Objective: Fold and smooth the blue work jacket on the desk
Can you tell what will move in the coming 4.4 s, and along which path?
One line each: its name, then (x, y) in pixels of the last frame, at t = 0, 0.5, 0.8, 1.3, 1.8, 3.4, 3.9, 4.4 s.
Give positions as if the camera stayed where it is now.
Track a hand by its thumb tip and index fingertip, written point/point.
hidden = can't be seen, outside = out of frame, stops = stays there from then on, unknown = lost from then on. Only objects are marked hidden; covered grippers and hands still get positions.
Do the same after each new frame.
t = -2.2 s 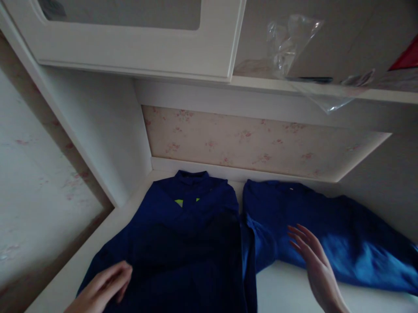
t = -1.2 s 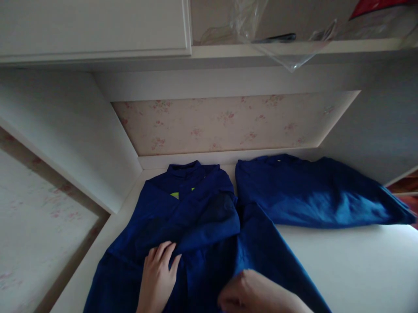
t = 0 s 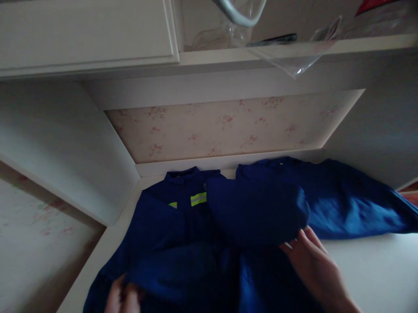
blue work jacket with white collar tag: (327, 198) (327, 198) (327, 198) (327, 198) (330, 197) (183, 231) (188, 252) (185, 258)
right hand: (299, 233)/(291, 226) (296, 268)/(287, 248) (263, 280)/(254, 256) (342, 239)/(337, 224) (309, 185)/(304, 180) (220, 200)/(215, 202) outside outside

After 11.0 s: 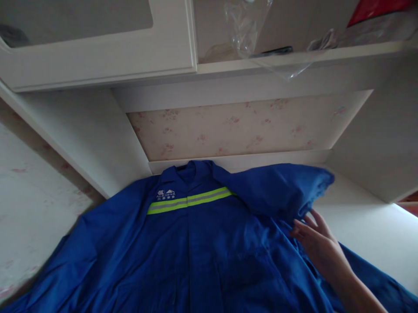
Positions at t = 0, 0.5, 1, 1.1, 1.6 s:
blue work jacket with large white logo: (189, 248) (191, 243) (190, 234) stops
right hand: (297, 223)/(300, 217) (301, 257)/(303, 237) (312, 223)/(302, 216) (288, 215)/(278, 203) (274, 227)/(265, 215)

